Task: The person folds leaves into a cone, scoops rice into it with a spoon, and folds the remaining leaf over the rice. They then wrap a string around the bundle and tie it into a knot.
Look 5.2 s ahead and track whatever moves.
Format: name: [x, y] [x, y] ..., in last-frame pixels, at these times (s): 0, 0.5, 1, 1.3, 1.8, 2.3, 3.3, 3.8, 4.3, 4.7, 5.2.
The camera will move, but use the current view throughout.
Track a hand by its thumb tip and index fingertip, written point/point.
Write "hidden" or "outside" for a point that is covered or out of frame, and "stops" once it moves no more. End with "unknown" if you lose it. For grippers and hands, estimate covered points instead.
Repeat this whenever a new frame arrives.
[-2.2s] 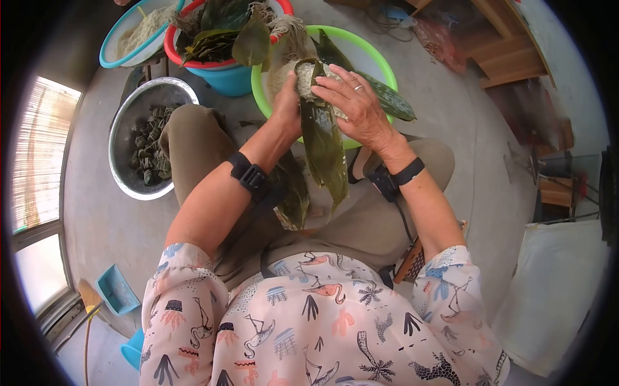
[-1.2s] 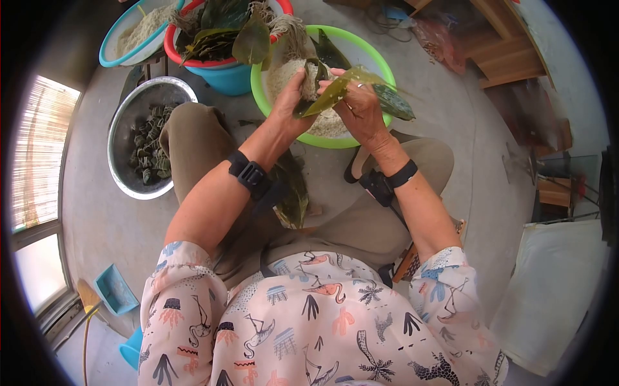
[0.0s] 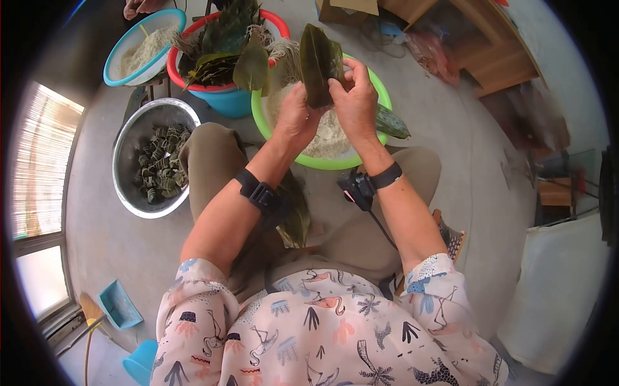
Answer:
bamboo leaf cone filled with rice: [320, 81] [324, 83] [320, 81] [321, 83] [317, 76] [317, 76] [327, 80] [333, 79] [335, 78] [339, 79] [341, 78]
left hand: [314, 79]/[329, 74] [317, 81]/[323, 76] [318, 82]/[326, 78] [310, 77]/[325, 75] [304, 78]/[312, 81] [307, 77]/[314, 82] [316, 79]/[317, 84] [331, 82]/[322, 71] [332, 83]/[328, 81] [334, 84]/[331, 84] [332, 82]/[325, 72]
right hand: [332, 83]/[345, 65] [335, 84]/[336, 76] [326, 91]/[333, 80] [325, 93]/[333, 82] [323, 93]/[331, 80] [324, 92]/[327, 84] [331, 88]/[332, 77] [341, 80]/[333, 78] [343, 80]/[332, 85] [344, 82]/[336, 82] [346, 81]/[339, 82]

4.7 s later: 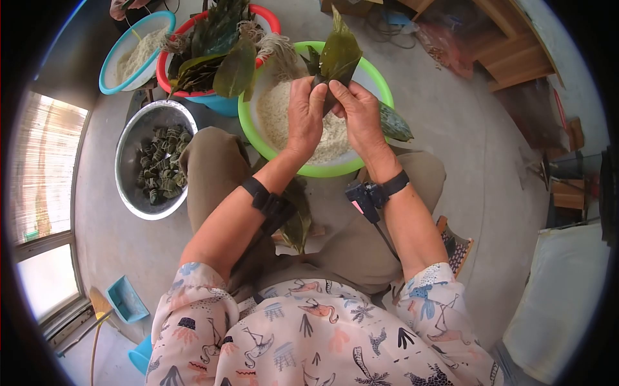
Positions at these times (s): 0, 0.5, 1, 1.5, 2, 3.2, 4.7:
bamboo leaf cone filled with rice: [331, 80] [332, 79] [332, 86] [329, 88] [334, 87] [334, 93] [324, 107]
left hand: [324, 87]/[322, 85] [322, 84]/[316, 72] [325, 88]/[327, 94] [318, 87]/[322, 95] [327, 91]/[320, 82] [333, 94]/[326, 93] [326, 106]/[321, 93]
right hand: [335, 84]/[327, 84] [337, 83]/[330, 83] [340, 86]/[333, 86] [345, 84]/[331, 91] [348, 87]/[336, 95] [337, 92]/[335, 100] [334, 91]/[339, 88]

